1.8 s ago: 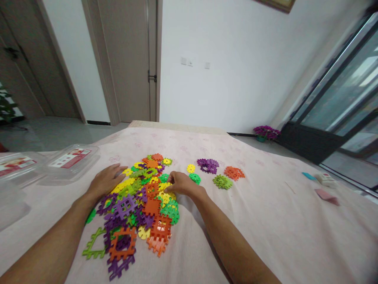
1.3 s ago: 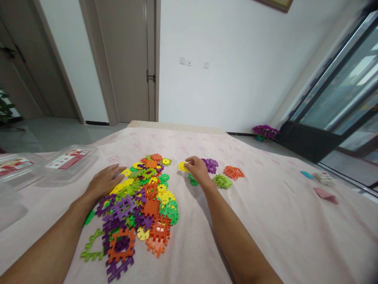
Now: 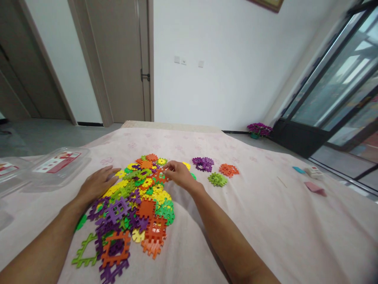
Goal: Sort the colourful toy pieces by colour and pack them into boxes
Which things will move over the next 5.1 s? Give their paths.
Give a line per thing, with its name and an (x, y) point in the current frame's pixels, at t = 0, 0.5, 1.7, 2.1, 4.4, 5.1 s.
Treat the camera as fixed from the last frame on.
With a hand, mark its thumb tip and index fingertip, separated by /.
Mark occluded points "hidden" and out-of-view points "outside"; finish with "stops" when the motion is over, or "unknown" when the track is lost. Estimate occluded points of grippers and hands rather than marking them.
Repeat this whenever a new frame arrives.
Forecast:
orange lattice tile: (161, 175) (221, 165) (223, 168) (223, 168) hidden hidden
lime green toothed tile: hidden hidden hidden (146, 182) (210, 180) (210, 180)
right hand: (164, 172)/(163, 171) (225, 161)/(224, 161) (152, 180)/(146, 178) (153, 184)/(148, 181) unknown

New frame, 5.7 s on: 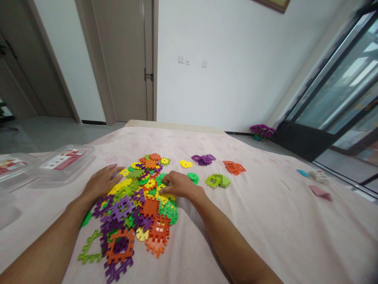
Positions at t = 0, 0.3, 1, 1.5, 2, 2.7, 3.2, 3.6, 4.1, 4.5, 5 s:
yellow gear disc: (162, 189) (161, 188) (164, 188) (166, 184) (188, 163) (188, 163) (188, 163) (188, 163) (188, 163) (188, 163) hidden
green gear disc: hidden hidden (163, 177) (163, 177) (163, 177) (164, 178) (190, 175) stops
yellow gear disc: hidden hidden hidden hidden (163, 195) (163, 195) (163, 195) (163, 195) (162, 195) (166, 188) (184, 169)
right hand: (161, 191)/(164, 183) (163, 191)/(164, 188) (166, 193)/(163, 187) (171, 183)/(171, 188) (188, 165)/(185, 159) (166, 180)/(165, 180) (192, 169)/(187, 171) (176, 194)/(174, 190) (165, 200)/(169, 194) (169, 187)/(171, 186) (183, 169)/(183, 166)

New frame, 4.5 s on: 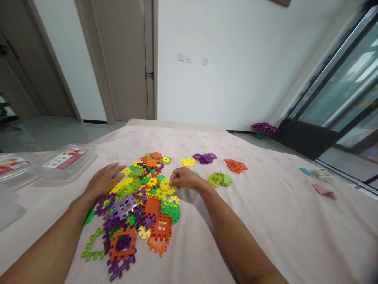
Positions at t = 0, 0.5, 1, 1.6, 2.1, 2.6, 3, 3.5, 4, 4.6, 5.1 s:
yellow gear disc: (168, 187) (185, 167) stops
green gear disc: hidden (162, 179) (161, 179) (165, 177) (196, 169) (193, 177) hidden hidden hidden hidden hidden
heap of colourful toy pieces: (135, 202) (135, 202) (135, 202) (135, 202) (135, 202) (135, 202) (138, 201) (146, 191) (145, 188) (148, 182) (148, 181)
green ring piece: (90, 216) (90, 216) (90, 216) (90, 216) (90, 216) (90, 216) (90, 216) (90, 216) (45, 251) (96, 218) (125, 200)
lime green open frame: (94, 245) (94, 245) (94, 245) (94, 245) (94, 245) (94, 245) (94, 245) (94, 245) (99, 242) (130, 220) (125, 218)
orange square frame: (123, 243) (123, 243) (123, 243) (123, 243) (123, 243) (123, 243) (132, 235) (123, 219) stops
purple lattice tile: (121, 267) (121, 267) (121, 267) (121, 267) (121, 267) (121, 267) (127, 256) (134, 235) (134, 235) hidden hidden
orange window tile: (162, 226) (162, 226) (162, 226) (162, 226) (162, 226) (162, 226) (162, 226) (162, 226) (162, 226) (162, 226) (174, 229)
solid orange square tile: (152, 206) (152, 206) (152, 206) (152, 206) (152, 206) (152, 206) (152, 206) (175, 193) (173, 192) (170, 186) (215, 160)
left hand: (123, 173)/(124, 167) (123, 173)/(124, 167) (123, 173)/(124, 167) (123, 173)/(124, 167) (123, 174)/(124, 168) (116, 182)/(118, 169) (130, 230)/(135, 191) (151, 191)/(151, 170) (98, 263)/(94, 219) (146, 186)/(139, 169) (178, 247)/(192, 222)
right hand: (170, 186)/(172, 184) (184, 168)/(184, 165) (160, 184)/(162, 178) (166, 178)/(165, 174) (200, 168)/(197, 169) (193, 176)/(194, 176) (183, 178)/(185, 177) (175, 172)/(173, 169) (177, 199)/(173, 185) (174, 183)/(174, 184) (218, 162)/(216, 162)

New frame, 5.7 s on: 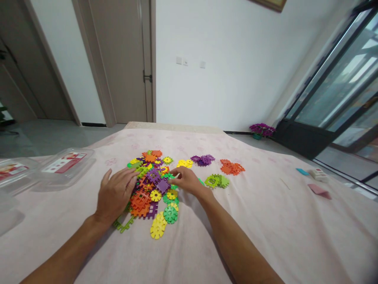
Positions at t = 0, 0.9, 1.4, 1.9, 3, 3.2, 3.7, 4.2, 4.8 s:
purple square tile: (164, 185) (199, 157) (201, 159) (201, 159) hidden hidden hidden hidden hidden
purple toothed tile: hidden (165, 186) (165, 186) (165, 188) (201, 159) (201, 159) (201, 159) hidden hidden
purple toothed tile: hidden (155, 178) (155, 178) (155, 178) (155, 178) (156, 181) (166, 169) (203, 160) (202, 158)
left hand: (135, 180)/(140, 174) (122, 178)/(125, 177) stops
right hand: (169, 182)/(170, 175) (198, 159)/(200, 159) (177, 173)/(176, 170) (167, 187)/(168, 181) (173, 174)/(170, 168) (156, 190)/(153, 174) (173, 170)/(170, 169) (201, 161)/(200, 155) (174, 190)/(174, 182)

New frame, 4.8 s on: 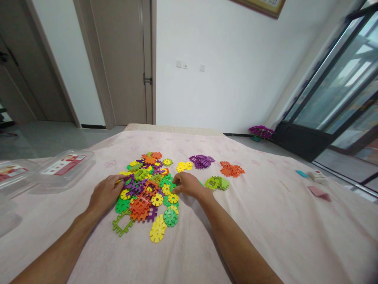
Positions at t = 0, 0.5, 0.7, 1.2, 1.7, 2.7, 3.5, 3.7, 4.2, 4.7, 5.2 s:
green gear disc: (174, 189) (189, 181) (190, 183) hidden hidden hidden hidden hidden hidden hidden hidden
green gear disc: (168, 180) (168, 180) (168, 180) (168, 180) (169, 179) (182, 171) hidden hidden hidden hidden hidden
yellow gear disc: hidden (169, 190) (169, 190) (169, 190) (169, 190) (169, 190) (166, 191) (166, 190) (165, 189) (179, 172) (182, 169)
right hand: (174, 193)/(174, 184) (189, 176)/(189, 177) (194, 174)/(193, 177) (172, 182)/(168, 177) (171, 183)/(173, 178) (187, 171)/(181, 166) (171, 194)/(171, 187) (170, 191)/(171, 185) (169, 191)/(170, 186) (183, 172)/(182, 171) (174, 178)/(172, 176)

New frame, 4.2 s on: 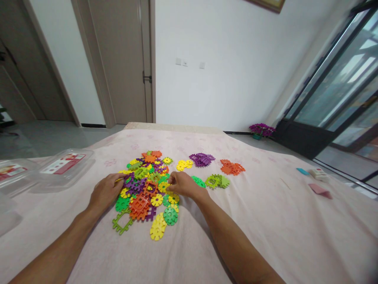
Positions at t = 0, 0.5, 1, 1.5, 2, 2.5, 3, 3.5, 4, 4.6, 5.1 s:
yellow gear disc: (165, 187) (179, 171) (182, 168) stops
green gear disc: hidden (164, 183) (164, 183) (165, 185) (186, 185) (186, 184) (186, 183) (186, 182) (186, 182) (186, 182) hidden
yellow gear disc: (174, 199) (174, 199) (174, 199) (174, 199) (174, 199) (173, 200) (160, 192) (155, 199) stops
green gear disc: hidden (167, 201) (167, 201) (167, 201) (167, 201) (167, 201) (167, 201) (167, 202) (167, 202) (166, 203) (183, 188)
right hand: (169, 190)/(170, 184) (183, 170)/(182, 169) (174, 177)/(172, 174) (166, 190)/(165, 182) (184, 178)/(181, 179) (175, 203)/(171, 197) (167, 186)/(167, 186) (170, 207)/(170, 196) (172, 196)/(169, 191) (168, 203)/(169, 196) (183, 184)/(182, 181)

